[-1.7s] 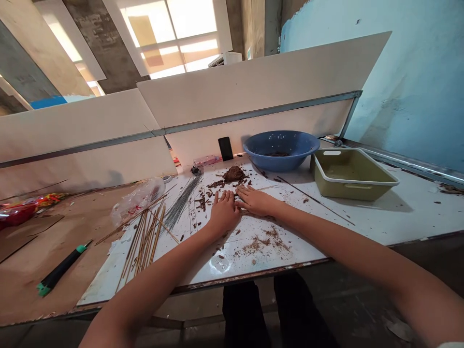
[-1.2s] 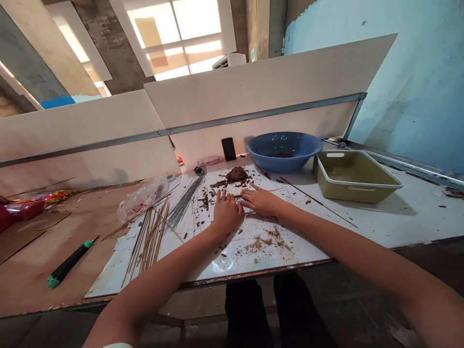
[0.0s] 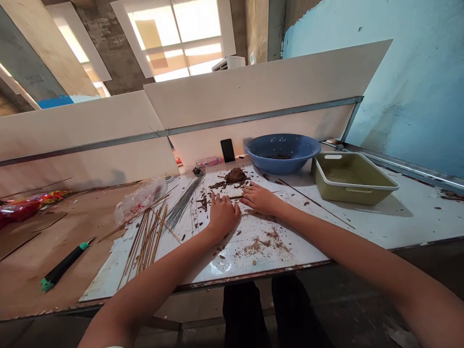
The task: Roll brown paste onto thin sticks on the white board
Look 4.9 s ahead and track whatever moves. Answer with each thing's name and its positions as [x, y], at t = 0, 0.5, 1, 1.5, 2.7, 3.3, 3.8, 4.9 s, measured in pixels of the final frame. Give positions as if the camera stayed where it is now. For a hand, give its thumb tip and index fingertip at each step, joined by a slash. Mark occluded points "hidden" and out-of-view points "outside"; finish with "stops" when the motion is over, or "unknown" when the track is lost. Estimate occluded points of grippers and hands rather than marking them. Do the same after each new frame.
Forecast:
left hand: [236, 203]/[229, 196] [235, 204]/[227, 195] [234, 205]/[226, 194] [235, 203]/[230, 194] [236, 205]/[237, 194] [236, 204]/[237, 199] [238, 204]/[241, 198] [235, 204]/[235, 196]

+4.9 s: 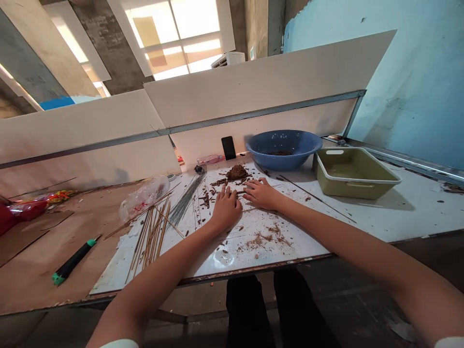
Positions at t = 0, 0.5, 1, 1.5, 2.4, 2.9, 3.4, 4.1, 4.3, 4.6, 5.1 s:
left hand: [237, 200]/[236, 192] [237, 200]/[236, 193] [237, 200]/[235, 196] [235, 198]/[232, 191] [232, 200]/[230, 194] [233, 201]/[224, 191] [234, 202]/[225, 192] [222, 195]/[224, 191] [220, 196]/[223, 195] [223, 191]/[226, 188] [227, 191]/[228, 188]
right hand: [244, 196]/[243, 194] [245, 197]/[243, 195] [244, 194]/[244, 196] [245, 192]/[246, 193] [245, 189]/[247, 194] [245, 192]/[247, 192] [245, 193]/[247, 195] [249, 188]/[248, 193] [250, 191]/[248, 192] [251, 187]/[247, 188] [255, 181]/[251, 182]

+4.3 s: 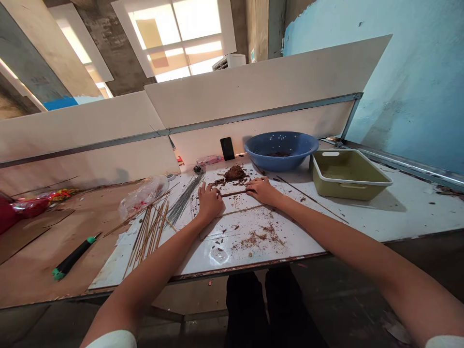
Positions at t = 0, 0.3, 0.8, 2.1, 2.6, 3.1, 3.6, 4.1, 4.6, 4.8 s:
thin stick coated in brown paste: [232, 194] [234, 192] [236, 186] [236, 187] stops
left hand: [218, 196]/[221, 195] [221, 191]/[224, 188] [224, 191]/[225, 188] [217, 183]/[219, 196] [215, 191]/[216, 180] [228, 193]/[231, 193] [227, 192]/[230, 193] [225, 191]/[230, 188] stops
right hand: [247, 192]/[245, 193] [248, 187]/[245, 188] [253, 182]/[249, 182] [255, 183]/[251, 184] [254, 183]/[252, 184] [247, 188]/[244, 189] [248, 192]/[246, 190] [249, 188]/[247, 190] stops

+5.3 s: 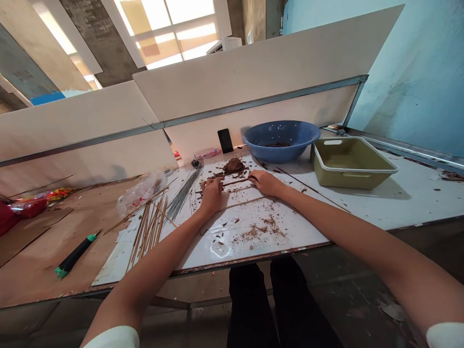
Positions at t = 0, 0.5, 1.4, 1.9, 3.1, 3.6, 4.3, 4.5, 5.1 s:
left hand: [220, 183]/[225, 180] [220, 183]/[224, 177] [220, 185]/[224, 178] [220, 185]/[226, 183] [228, 189]/[230, 190] [230, 189]/[232, 190] [224, 188]/[228, 183] [223, 188]/[228, 184] [222, 187]/[227, 187]
right hand: [249, 179]/[246, 182] [248, 182]/[246, 181] [251, 181]/[248, 179] [249, 180]/[246, 180] [250, 182]/[247, 183] [252, 185]/[246, 183] [245, 191]/[240, 192] [243, 191]/[240, 189] [241, 189]/[243, 194]

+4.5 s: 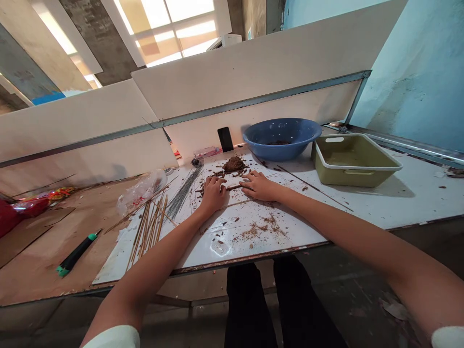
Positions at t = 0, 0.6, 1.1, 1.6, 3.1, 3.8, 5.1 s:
left hand: [222, 187]/[227, 183] [222, 186]/[226, 185] [221, 186]/[226, 186] [221, 186]/[226, 186] [235, 192]/[240, 182] [234, 193]/[238, 185] [232, 192]/[230, 182]

